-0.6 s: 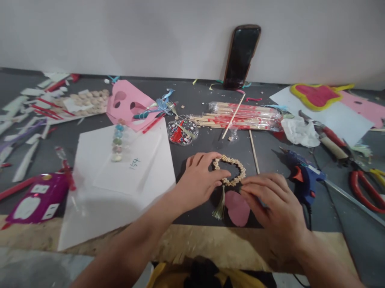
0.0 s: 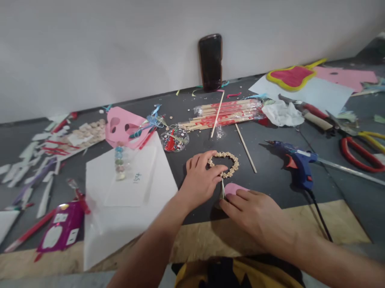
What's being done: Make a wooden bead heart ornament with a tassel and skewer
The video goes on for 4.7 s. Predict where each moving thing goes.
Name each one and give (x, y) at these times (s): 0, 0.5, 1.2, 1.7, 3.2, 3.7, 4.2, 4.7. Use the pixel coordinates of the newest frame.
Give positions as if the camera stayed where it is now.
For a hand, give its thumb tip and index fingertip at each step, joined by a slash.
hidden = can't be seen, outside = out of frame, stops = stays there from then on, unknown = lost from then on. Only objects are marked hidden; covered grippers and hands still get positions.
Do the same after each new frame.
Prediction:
pink paper heart: (235, 190) (235, 190) (235, 190) (249, 203) hidden (251, 199) stops
left hand: (218, 175)/(225, 170) (218, 176)/(225, 173) (218, 176)/(226, 172) (216, 176)/(226, 171) (218, 191)/(223, 186) (236, 233)/(237, 220) (205, 163)/(210, 155) (209, 159)/(211, 162)
right hand: (232, 207)/(224, 206) (230, 206)/(228, 210) (233, 208)/(226, 209) (245, 191)/(238, 189) unknown

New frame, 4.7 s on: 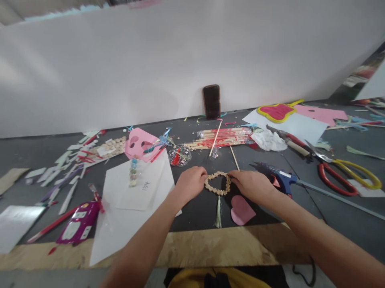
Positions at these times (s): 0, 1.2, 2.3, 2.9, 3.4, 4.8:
wooden bead heart with green tassel: (217, 183) (217, 178) (221, 157) (221, 158) (223, 162) (235, 149)
left hand: (205, 174)/(207, 176) (211, 172)/(210, 171) (212, 148)/(210, 147) (214, 154)/(210, 156) (216, 153)/(213, 152) (223, 166)/(226, 158)
right hand: (233, 178)/(230, 176) (245, 183)/(238, 179) (229, 183)/(223, 186) (235, 181)/(229, 184) (230, 180)/(226, 173) (251, 146)/(255, 154)

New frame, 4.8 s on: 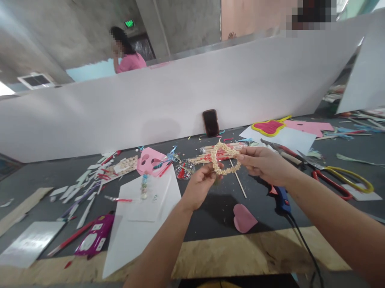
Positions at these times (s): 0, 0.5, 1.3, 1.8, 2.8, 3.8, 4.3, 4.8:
wooden bead heart with green tassel: (226, 158) (230, 162) (232, 169) (230, 169) (227, 172) (226, 172) (224, 173) (216, 170)
left hand: (219, 173)/(221, 167) (223, 174)/(221, 177) (228, 187)/(229, 182) (231, 185)/(231, 183) (230, 184)/(229, 184) (228, 186)/(220, 172) (230, 187)/(219, 170) (223, 183)/(213, 169)
right hand: (237, 155)/(242, 162) (241, 160)/(248, 165) (243, 165)/(247, 169) (240, 165)/(247, 170) (237, 167)/(240, 173) (234, 167)/(242, 173) (232, 168)/(236, 174) (239, 165)/(236, 168)

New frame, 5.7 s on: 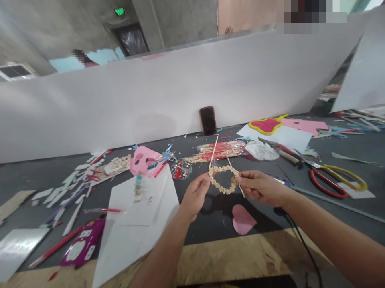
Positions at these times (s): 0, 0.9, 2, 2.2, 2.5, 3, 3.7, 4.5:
wooden bead heart with green tassel: (224, 179) (227, 190) (221, 193) stops
left hand: (210, 176)/(215, 173) (216, 186)/(218, 184) (217, 186)/(213, 191) (213, 188)/(211, 192) (208, 195)/(206, 188) (209, 196)/(208, 190) (210, 195)/(207, 190) (209, 194)/(207, 187)
right hand: (236, 177)/(236, 183) (240, 184)/(238, 191) (233, 229)/(229, 232) unknown

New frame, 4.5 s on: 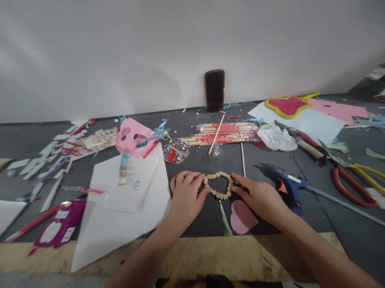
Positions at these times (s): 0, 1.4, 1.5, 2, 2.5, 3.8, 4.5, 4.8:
thin pink thread: hidden hidden hidden hidden hidden hidden (383, 130) (372, 127)
left hand: (207, 186)/(205, 176) (210, 176)/(211, 174) (209, 176)/(210, 173) (207, 175)/(209, 173) (200, 175)/(207, 168) (195, 175)/(199, 164) (222, 240)/(229, 225) (225, 234)/(229, 234)
right hand: (235, 186)/(231, 175) (222, 174)/(217, 171) (221, 175)/(217, 170) (226, 169)/(222, 164) (282, 135)/(272, 137) (319, 151)/(313, 144) unknown

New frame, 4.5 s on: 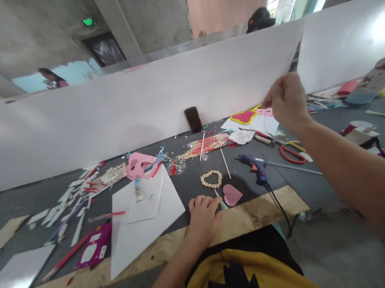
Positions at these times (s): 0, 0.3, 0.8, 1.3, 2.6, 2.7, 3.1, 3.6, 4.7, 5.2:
pink paper heart: (232, 195) (232, 195) (232, 195) (230, 192) (225, 166) (225, 166) (225, 166) (225, 166) hidden hidden
thin pink thread: (265, 120) (255, 120) (239, 137) (239, 167) (236, 162) stops
left hand: (219, 211)/(222, 199) (221, 207)/(224, 207) (225, 205)/(228, 207) (211, 198)/(217, 196) (208, 187)/(211, 185) (208, 185)/(210, 184) (209, 183)/(211, 182) (208, 182)/(210, 182) (214, 183)/(213, 188) (213, 184)/(213, 186)
right hand: (275, 88)/(274, 86) (263, 82)/(263, 76) (240, 120)/(234, 120) (232, 184)/(231, 185) (223, 194)/(225, 198) (224, 194)/(226, 197) (225, 184)/(228, 188) (225, 187)/(228, 190) (229, 180)/(229, 183) (222, 177)/(218, 178)

